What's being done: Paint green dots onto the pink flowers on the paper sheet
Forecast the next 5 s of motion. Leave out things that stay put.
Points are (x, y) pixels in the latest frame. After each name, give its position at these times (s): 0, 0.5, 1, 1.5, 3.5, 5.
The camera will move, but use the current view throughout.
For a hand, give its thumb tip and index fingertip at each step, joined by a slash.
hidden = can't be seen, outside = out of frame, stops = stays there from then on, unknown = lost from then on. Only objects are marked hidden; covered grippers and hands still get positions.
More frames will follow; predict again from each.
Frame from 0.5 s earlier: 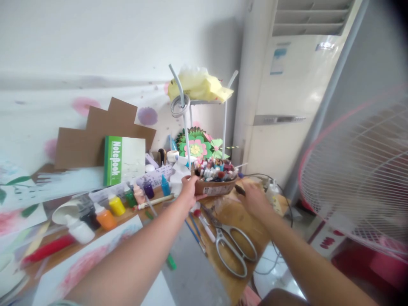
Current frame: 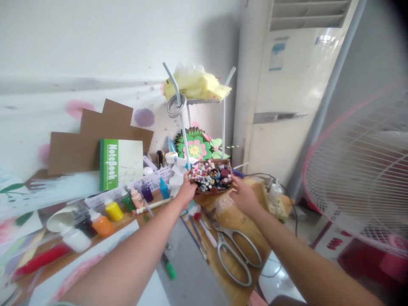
brown box of markers: (212, 177) (211, 187) (210, 179) (211, 181) hidden (208, 178)
small white cap-like object: (148, 171) (148, 171) (148, 171) (148, 171) hidden (205, 203)
left hand: (200, 177)/(198, 173) (198, 185)/(195, 180) (196, 181)/(194, 177) (195, 183)/(194, 180) (155, 161)/(152, 158) (207, 197)/(206, 197)

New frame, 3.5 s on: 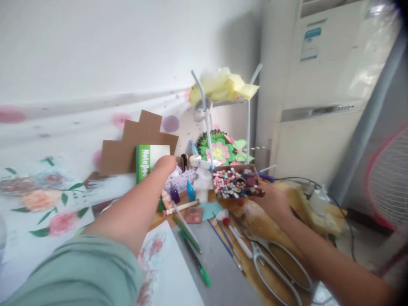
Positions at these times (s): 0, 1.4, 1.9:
left hand: (181, 163)/(178, 160) (235, 201)/(233, 201) (227, 202)/(226, 202)

